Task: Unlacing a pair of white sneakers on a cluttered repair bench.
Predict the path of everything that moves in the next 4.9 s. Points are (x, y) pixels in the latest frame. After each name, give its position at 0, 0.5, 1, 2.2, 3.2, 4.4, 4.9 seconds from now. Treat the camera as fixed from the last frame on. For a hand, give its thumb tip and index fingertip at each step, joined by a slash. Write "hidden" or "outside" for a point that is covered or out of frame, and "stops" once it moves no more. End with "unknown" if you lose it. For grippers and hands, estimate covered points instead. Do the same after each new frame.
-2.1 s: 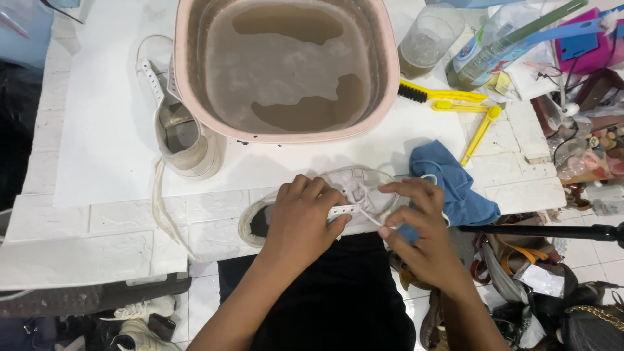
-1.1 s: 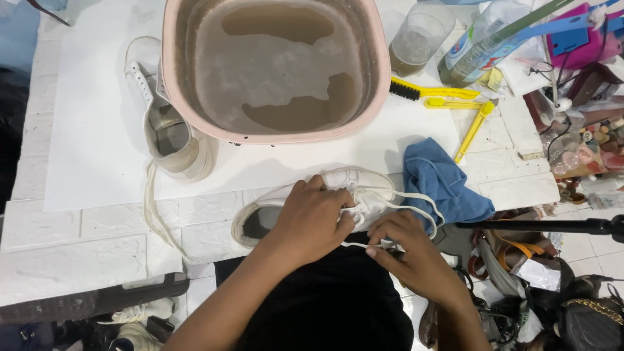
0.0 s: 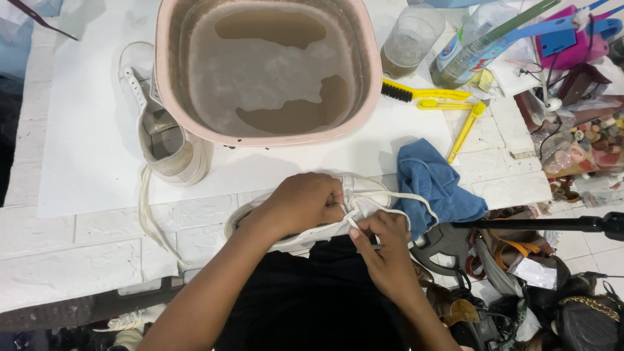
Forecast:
white sneaker: (322, 228) (328, 223) (345, 203) (307, 219) (304, 218) (301, 223) (297, 225)
white shoelace: (372, 207) (369, 206) (385, 208) (364, 270) (358, 236) (353, 222) (351, 224)
left hand: (339, 214)/(338, 211) (339, 194)/(335, 198) (347, 214)/(334, 217) (341, 249)/(340, 252) (362, 263)/(340, 251) (342, 257)/(335, 260) (341, 255)/(336, 256)
right hand: (353, 230)/(353, 239) (358, 233)/(358, 246) (392, 225)/(388, 237) (382, 335)/(383, 336) (369, 218)/(368, 225) (381, 198)/(386, 218) (358, 200)/(360, 210)

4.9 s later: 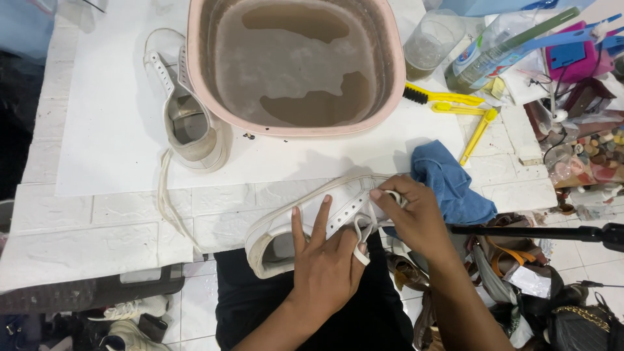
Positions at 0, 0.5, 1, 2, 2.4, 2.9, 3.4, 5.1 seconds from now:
white sneaker: (316, 214) (333, 218) (331, 214) (332, 214) (328, 214) (330, 211) (337, 200) (336, 191)
white shoelace: (369, 216) (399, 248) (367, 230) (414, 268) (364, 233) (427, 226) (373, 234) hidden
left hand: (359, 245)/(353, 247) (356, 238)/(350, 237) (359, 239)/(353, 235) (351, 235)/(351, 229) (354, 238)/(350, 237) (351, 227)/(350, 227) (355, 217)/(356, 216) (360, 202)/(352, 198)
right hand: (375, 193)/(377, 204) (478, 289)/(470, 281) (369, 204)/(387, 208) (508, 267)/(498, 276) (363, 205)/(387, 216) (501, 213)/(494, 234) (377, 238)/(385, 222) unknown

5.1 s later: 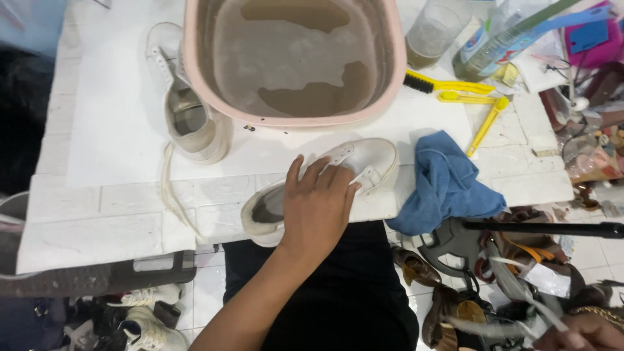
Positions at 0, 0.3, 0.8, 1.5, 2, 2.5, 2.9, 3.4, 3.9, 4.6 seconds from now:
white sneaker: (331, 175) (316, 184) (316, 184) (316, 184) (316, 184) (316, 184) (316, 184) (316, 184) (316, 184) (328, 193)
white sneaker: (185, 98) (185, 98) (185, 98) (185, 98) (151, 77) (149, 41) (153, 48) stops
white shoelace: hidden (370, 301) (297, 261) (295, 267) (295, 273) (268, 284) (200, 289) (128, 151) (111, 105) (111, 105)
left hand: (354, 186)/(345, 182) (389, 261)/(392, 219) (286, 287)/(282, 296) (231, 227)/(224, 222) (150, 133)/(129, 107) (149, 102)/(135, 71) (231, 314)/(251, 302) (13, 126)/(24, 151) (160, 139)/(141, 150) (280, 208)/(292, 201)

